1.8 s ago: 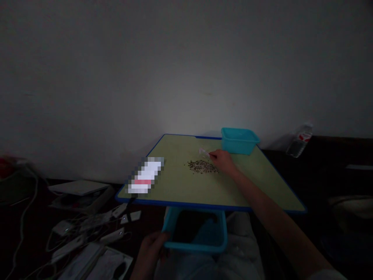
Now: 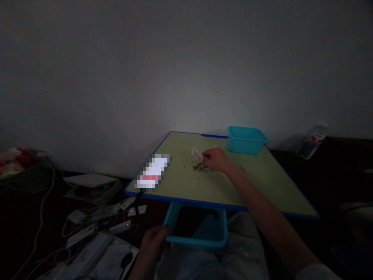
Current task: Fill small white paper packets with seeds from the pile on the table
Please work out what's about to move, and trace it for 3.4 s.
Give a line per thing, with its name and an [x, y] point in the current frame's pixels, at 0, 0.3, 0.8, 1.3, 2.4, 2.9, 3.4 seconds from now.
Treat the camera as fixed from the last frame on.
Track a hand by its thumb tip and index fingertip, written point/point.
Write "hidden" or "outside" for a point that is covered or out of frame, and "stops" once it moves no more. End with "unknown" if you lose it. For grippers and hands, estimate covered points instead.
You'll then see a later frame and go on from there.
clear plastic triangle ruler: [198, 156] [197, 158] [194, 160] [184, 164] [197, 160] stops
right hand: [205, 157]/[203, 157] [202, 161]/[202, 162] [199, 161]/[198, 163] [189, 168]/[188, 168] [201, 163]/[199, 164] stops

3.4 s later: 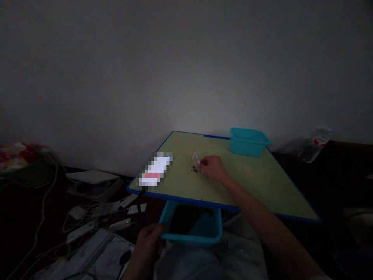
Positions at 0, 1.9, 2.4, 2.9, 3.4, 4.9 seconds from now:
clear plastic triangle ruler: [196, 161] [190, 166] [189, 166] [189, 167] [188, 168] [192, 166]

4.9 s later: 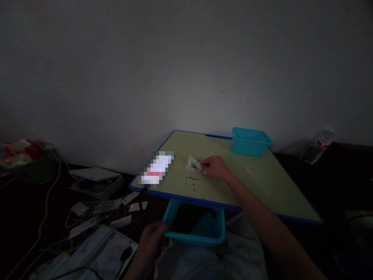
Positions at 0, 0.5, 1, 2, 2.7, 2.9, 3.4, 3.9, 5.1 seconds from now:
clear plastic triangle ruler: [194, 165] [201, 161] [199, 164] [198, 163] [198, 164] [197, 165] [198, 165] [196, 167] [196, 168]

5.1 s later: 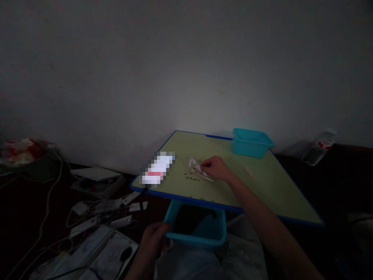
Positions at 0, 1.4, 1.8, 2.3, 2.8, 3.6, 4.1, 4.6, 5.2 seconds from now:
clear plastic triangle ruler: [196, 169] [190, 180] [193, 187] [196, 188] [193, 188] [196, 175] [196, 172] [207, 173] [218, 169]
right hand: [202, 168]/[200, 169] [199, 179]/[198, 182] [204, 187]/[200, 190] [206, 190]/[203, 191] [205, 191]/[201, 191] [206, 178]/[202, 178] [202, 176]/[199, 177] [214, 177]/[212, 180] [226, 172]/[224, 175]

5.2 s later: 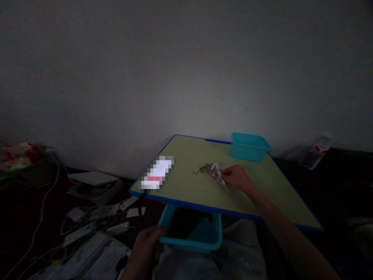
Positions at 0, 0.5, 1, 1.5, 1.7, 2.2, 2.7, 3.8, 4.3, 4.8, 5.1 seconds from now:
clear plastic triangle ruler: [216, 173] [213, 167] [214, 161] [226, 161] [218, 163] [228, 199] [211, 161] [194, 171] [208, 168] [212, 167] [217, 158]
turquoise plastic tub with dark seeds: [191, 228] [192, 228] [200, 232] [206, 234] [206, 235] [207, 236] [197, 231] [191, 229] [192, 230] stops
left hand: [165, 224]/[162, 241] [166, 226]/[162, 243] [174, 227]/[168, 246] [180, 229]/[176, 246] [179, 228]/[175, 247] [180, 229]/[175, 247] [171, 226]/[166, 243] [166, 224]/[160, 242] unknown
right hand: [224, 176]/[222, 179] [220, 171]/[216, 172] [222, 163]/[219, 162] [233, 165]/[229, 166] [228, 168]/[224, 168] [239, 203]/[234, 202] [217, 161]/[215, 162] [200, 173]/[198, 174] [212, 171]/[211, 172] [218, 168]/[217, 171] [224, 161]/[222, 161]

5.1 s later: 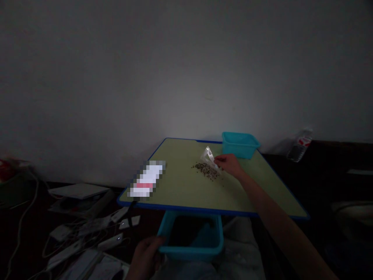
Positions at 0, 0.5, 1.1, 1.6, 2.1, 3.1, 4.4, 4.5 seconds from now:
clear plastic triangle ruler: [209, 159] [207, 158] [196, 156] [196, 164] [203, 160] [204, 162] [201, 166] [200, 166]
right hand: [216, 162]/[214, 161] [215, 162]/[212, 160] [203, 157]/[201, 157] [204, 160]/[200, 160] [210, 163]/[208, 164] [210, 164]/[207, 164] [207, 167]/[205, 168] [207, 168]/[205, 168]

